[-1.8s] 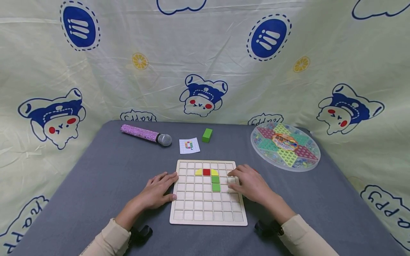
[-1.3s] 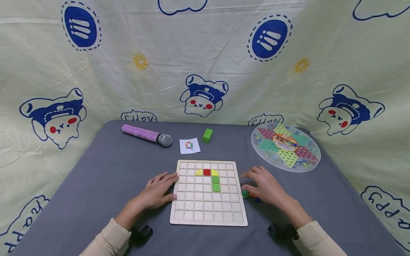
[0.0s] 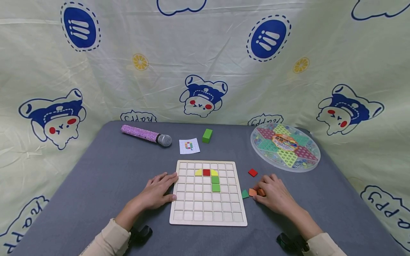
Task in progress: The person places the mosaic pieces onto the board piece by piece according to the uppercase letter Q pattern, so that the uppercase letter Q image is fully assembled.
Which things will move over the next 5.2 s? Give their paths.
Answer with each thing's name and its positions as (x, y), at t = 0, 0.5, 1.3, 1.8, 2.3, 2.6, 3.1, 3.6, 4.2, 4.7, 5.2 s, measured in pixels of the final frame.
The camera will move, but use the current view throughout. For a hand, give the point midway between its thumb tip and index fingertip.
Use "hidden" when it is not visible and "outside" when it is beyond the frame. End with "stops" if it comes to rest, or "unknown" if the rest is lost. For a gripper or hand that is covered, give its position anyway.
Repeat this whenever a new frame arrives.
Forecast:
orange square tile: (252, 192) (252, 190) (228, 180) (211, 181) (200, 180) stops
right hand: (260, 193) (259, 191) (236, 180) (219, 180) (209, 179) (207, 180) (207, 179) (207, 179) (227, 178) (250, 183) (261, 186)

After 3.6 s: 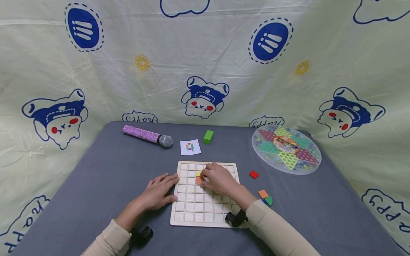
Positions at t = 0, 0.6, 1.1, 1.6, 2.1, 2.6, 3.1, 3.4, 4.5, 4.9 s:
orange square tile: (263, 194) (263, 194) (263, 194) (263, 194) (263, 193) (264, 193) (264, 193) (261, 192) (216, 186) (204, 187)
right hand: (208, 180) (228, 180) (251, 185) (262, 188) (268, 191) (271, 194) (272, 194) (270, 193) (225, 186) (214, 187)

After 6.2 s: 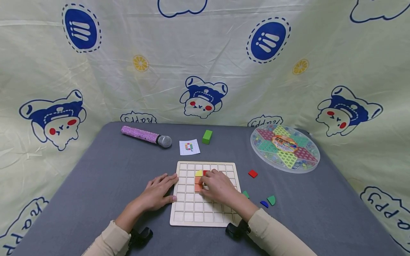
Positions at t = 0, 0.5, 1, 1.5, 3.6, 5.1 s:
green quarter-circle tile: (246, 194) (246, 194) hidden hidden (245, 194) (198, 197)
right hand: (207, 188) (210, 188) (227, 185) (247, 190) (252, 194) (207, 196)

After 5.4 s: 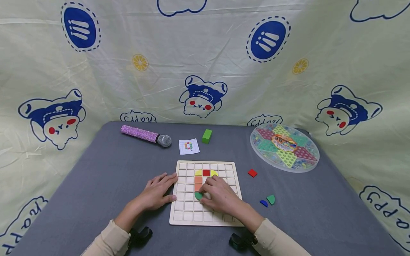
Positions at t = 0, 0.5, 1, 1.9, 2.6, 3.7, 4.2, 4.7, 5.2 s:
red square tile: (252, 173) (252, 173) (252, 173) (252, 173) (253, 173) (253, 173) (247, 174) (226, 187) (212, 195)
right hand: (207, 195) (208, 194) (217, 192) (254, 173) (259, 174) (262, 174) (255, 175) (236, 187) (221, 193)

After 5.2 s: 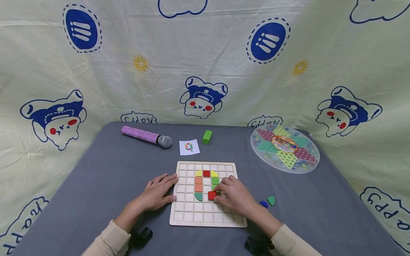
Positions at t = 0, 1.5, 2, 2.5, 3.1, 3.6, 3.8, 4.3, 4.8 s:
right hand: (222, 194) (218, 195) (236, 192) (261, 195) (275, 200) stops

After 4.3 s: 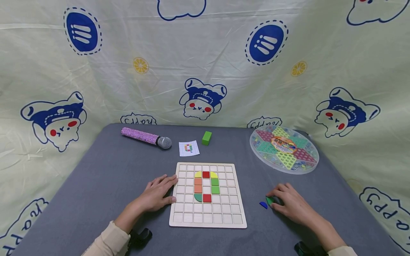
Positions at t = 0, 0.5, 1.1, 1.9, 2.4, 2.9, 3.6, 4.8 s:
green quarter-circle tile: (269, 201) (269, 202) (269, 203) (248, 200) (226, 200) (217, 197) stops
right hand: (274, 200) (274, 200) (274, 202) (253, 200) (231, 199) (223, 196) (221, 196) (244, 198)

